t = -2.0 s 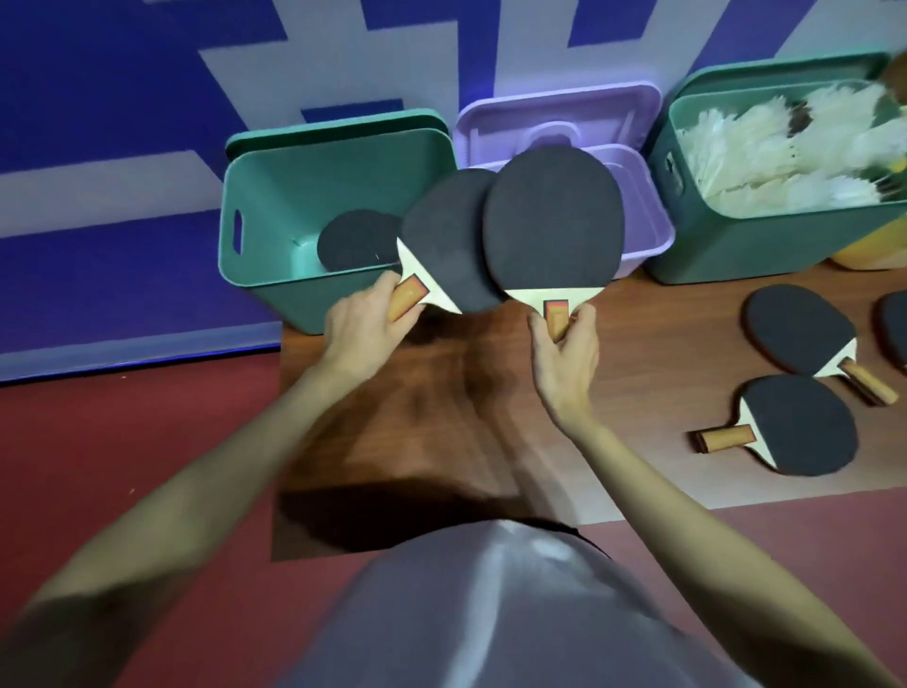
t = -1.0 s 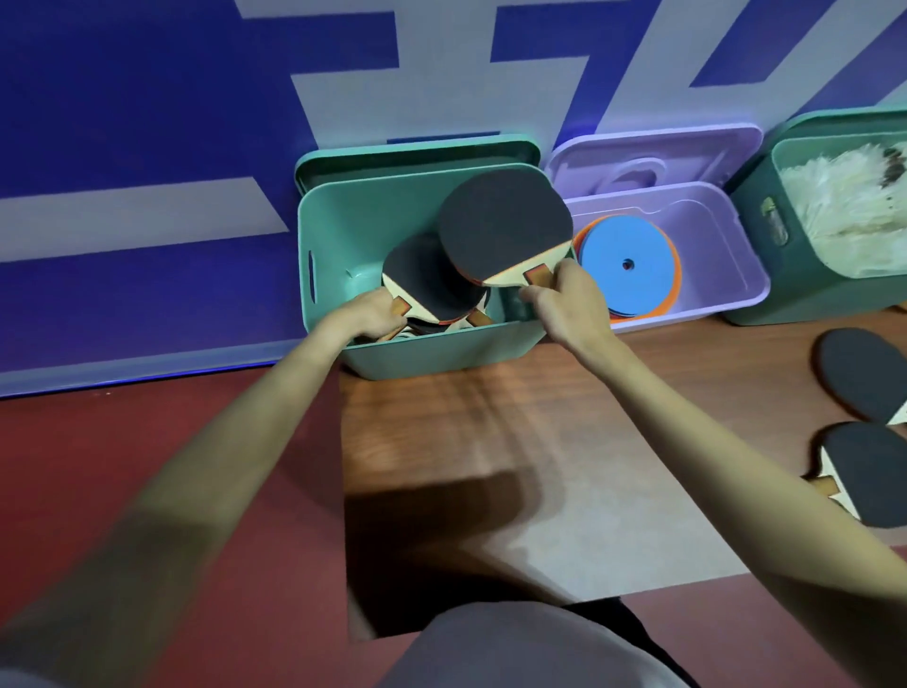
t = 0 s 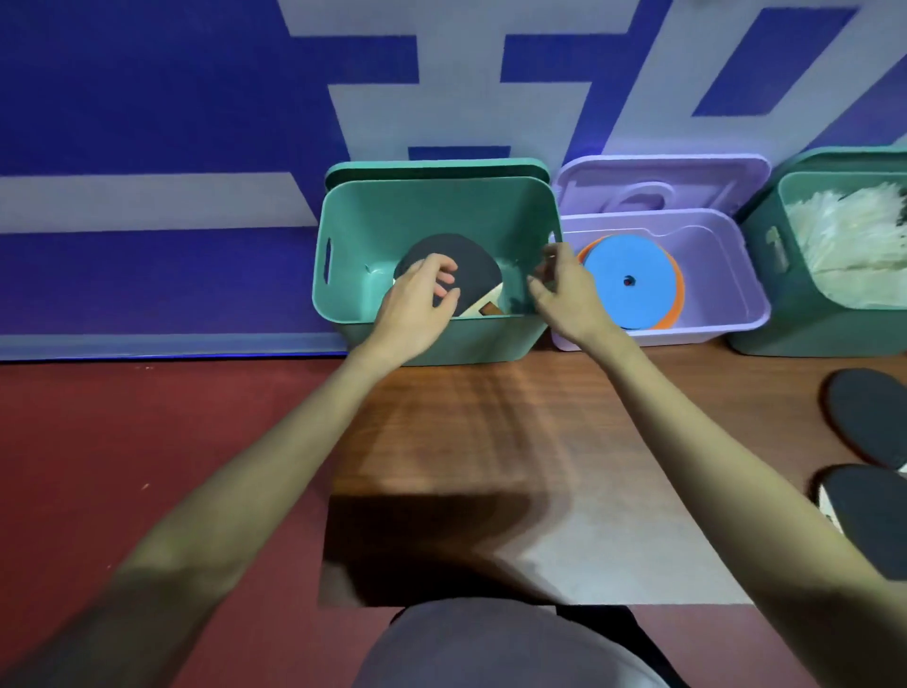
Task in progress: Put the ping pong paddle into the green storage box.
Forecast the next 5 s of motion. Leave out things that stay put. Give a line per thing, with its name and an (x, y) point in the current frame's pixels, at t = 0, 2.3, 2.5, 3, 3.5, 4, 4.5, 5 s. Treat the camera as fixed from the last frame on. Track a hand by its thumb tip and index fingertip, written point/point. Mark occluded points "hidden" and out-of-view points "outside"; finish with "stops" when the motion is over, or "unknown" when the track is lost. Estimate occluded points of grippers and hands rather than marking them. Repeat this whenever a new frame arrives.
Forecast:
black ping pong paddle: (869, 514) (713, 431) (656, 394) (477, 246) (443, 256) (436, 299) hidden hidden
black ping pong paddle: (869, 416) (838, 401) (780, 348) (621, 222) (526, 205) (459, 253) (450, 268) (456, 268)
left hand: (452, 290)/(452, 270) (726, 472)/(699, 445) (661, 449)/(635, 422) (470, 305)/(445, 307) (429, 283)/(405, 285) (400, 302)/(389, 309) (408, 299)/(409, 296) (589, 311)/(594, 291)
right hand: (532, 279)/(543, 257) (871, 479)/(885, 490) (813, 435)/(826, 444) (643, 313)/(661, 332) (559, 268)/(586, 290) (486, 277)/(505, 280) (495, 292)/(501, 290) (700, 335)/(728, 289)

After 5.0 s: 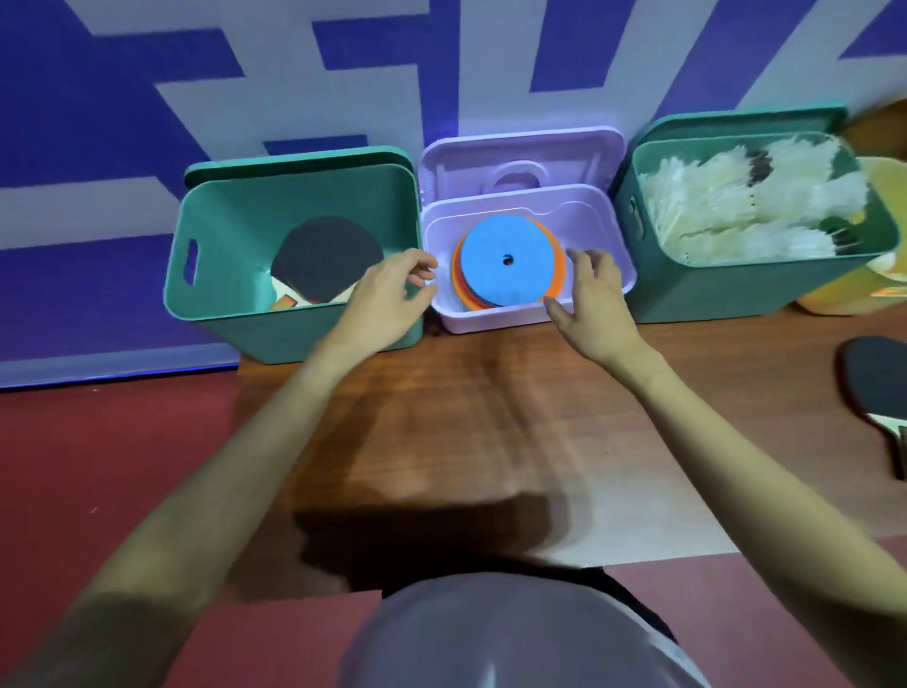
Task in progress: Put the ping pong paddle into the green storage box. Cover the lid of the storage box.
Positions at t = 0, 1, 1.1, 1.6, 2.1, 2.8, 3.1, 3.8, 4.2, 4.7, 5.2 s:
black ping pong paddle: (877, 382) (883, 389) (883, 388) (840, 374) (659, 328) (350, 244) (313, 197) (338, 247) stops
green storage box lid: (298, 160) (298, 160) (298, 160) (298, 160) (298, 160) (298, 160) (298, 160) (298, 160) (335, 167) (333, 169) (301, 121)
left hand: (428, 287)/(434, 267) (842, 392)/(840, 373) (842, 389)/(840, 370) (798, 379)/(774, 371) (660, 357)/(632, 349) (274, 245)/(275, 220) (250, 191)/(243, 158) (281, 238)/(285, 224) (229, 144)/(229, 124) (205, 158)/(227, 158) (117, 57)/(130, 51)
right hand: (549, 304)/(573, 256) outside outside (871, 417)/(879, 401) (728, 405)/(733, 341) (400, 236)/(414, 210) (349, 205)/(361, 206) (377, 249)/(385, 256) (379, 151)/(370, 139) (382, 141)/(373, 142) (338, 52)/(348, 57)

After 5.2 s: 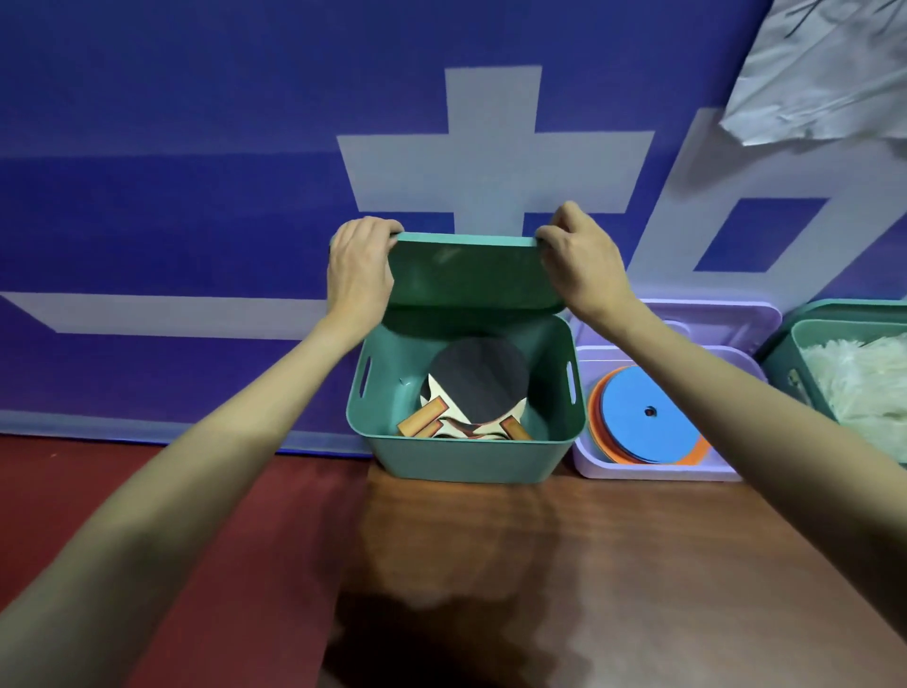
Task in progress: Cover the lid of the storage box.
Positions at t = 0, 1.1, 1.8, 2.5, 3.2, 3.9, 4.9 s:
green storage box lid: (469, 270) (467, 364) (464, 368) (466, 371) stops
left hand: (386, 236)/(392, 230) (364, 453)/(392, 419) (354, 473)/(388, 426) (380, 410)/(368, 396) (372, 397)/(349, 397) (365, 404)/(349, 403) (529, 334)/(537, 307)
right hand: (552, 242)/(556, 244) (557, 455)/(540, 422) (558, 467)/(542, 432) (552, 417)/(559, 413) (573, 415)/(575, 433) (556, 407)/(571, 376) (563, 354)/(567, 323)

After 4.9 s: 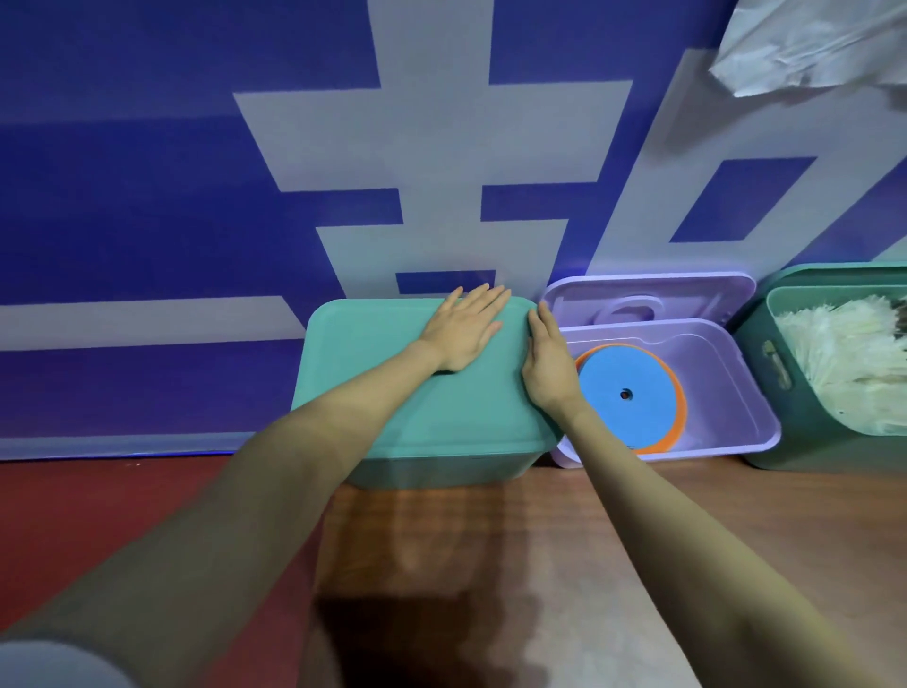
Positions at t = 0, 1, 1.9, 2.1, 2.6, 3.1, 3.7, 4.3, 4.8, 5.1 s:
green storage box lid: (422, 376) (402, 371) stops
purple lid with handle: (648, 299) (636, 300) (671, 278) (683, 290) (685, 337) (669, 343) (666, 351) (657, 370) (654, 382) (654, 383)
left hand: (496, 323)/(503, 291) (583, 274)/(577, 256) (610, 250)/(603, 249) (638, 268)/(625, 267) (630, 379)/(626, 366) (616, 386)/(611, 356) (585, 410)/(592, 379) (596, 433)/(595, 404) (605, 451)/(598, 421) (607, 465)/(600, 421)
right hand: (534, 343)/(536, 308) (735, 295)/(718, 255) (780, 264)/(790, 256) (794, 272)/(793, 269) (801, 351)/(789, 339) (782, 354)/(779, 356) (754, 383)/(740, 370) (747, 435)/(736, 411) (730, 462)/(729, 426) (734, 464)/(734, 431)

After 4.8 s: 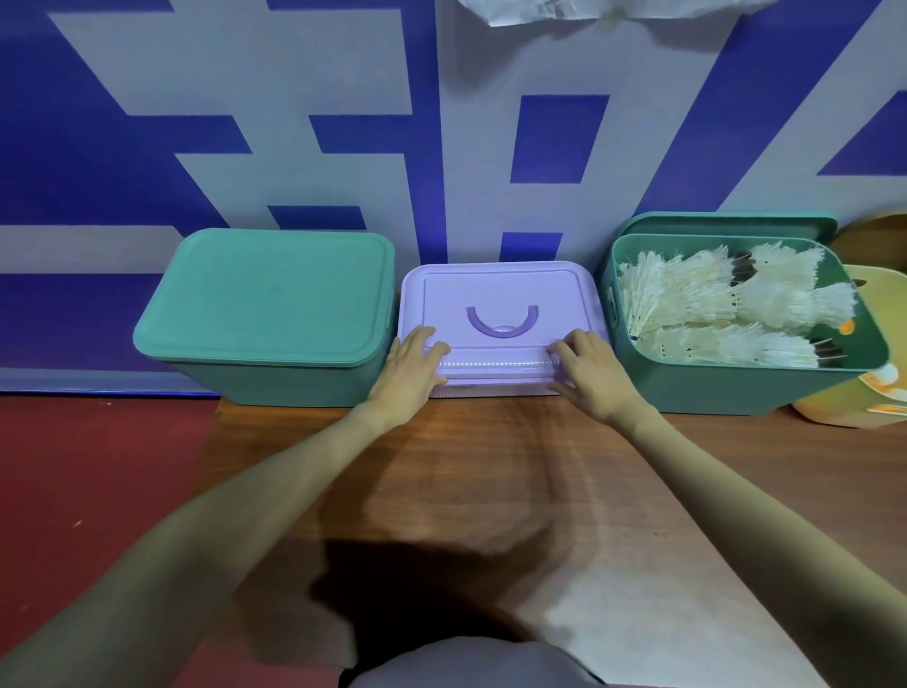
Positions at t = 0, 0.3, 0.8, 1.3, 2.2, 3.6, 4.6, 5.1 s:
green storage box lid: (730, 224) (730, 224) (730, 224) (730, 224) (730, 224) (726, 227) (792, 212) (767, 293)
left hand: (442, 374)/(441, 349) (444, 387)/(444, 349) (420, 381)/(443, 353) (408, 371)/(440, 339) (478, 377)/(483, 341) (681, 215)/(668, 198) (707, 193)/(703, 188) (630, 369)/(668, 329)
right hand: (559, 391)/(561, 359) (564, 394)/(564, 363) (573, 401)/(568, 372) (558, 389)/(558, 371) (655, 401)/(669, 359) (801, 233)/(794, 226) outside (841, 351)/(820, 329)

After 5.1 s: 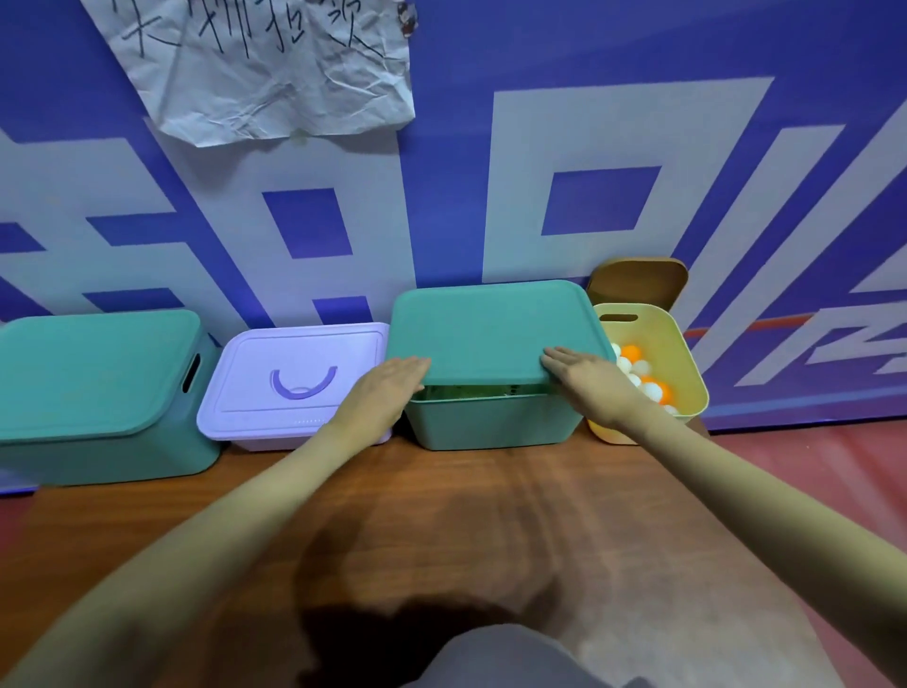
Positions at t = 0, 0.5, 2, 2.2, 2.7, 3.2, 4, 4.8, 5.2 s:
brown lid: (638, 282) (638, 282) (638, 282) (638, 282) (638, 282) (638, 282) (627, 285) (613, 288) (637, 294)
left hand: (392, 410)/(420, 371) (416, 415)/(425, 394) (403, 362)/(392, 344) (419, 341)/(405, 306) (442, 323)/(433, 294) (445, 326)/(439, 301) (607, 291)/(611, 265) (618, 256)/(625, 255) (646, 283)/(653, 275)
right hand: (558, 376)/(547, 360) (574, 397)/(547, 365) (595, 369)/(602, 334) (571, 338)/(571, 308) (547, 312)/(559, 289) (549, 323)/(565, 306) (709, 295)/(706, 261) (695, 258)/(676, 256) (735, 283)/(726, 274)

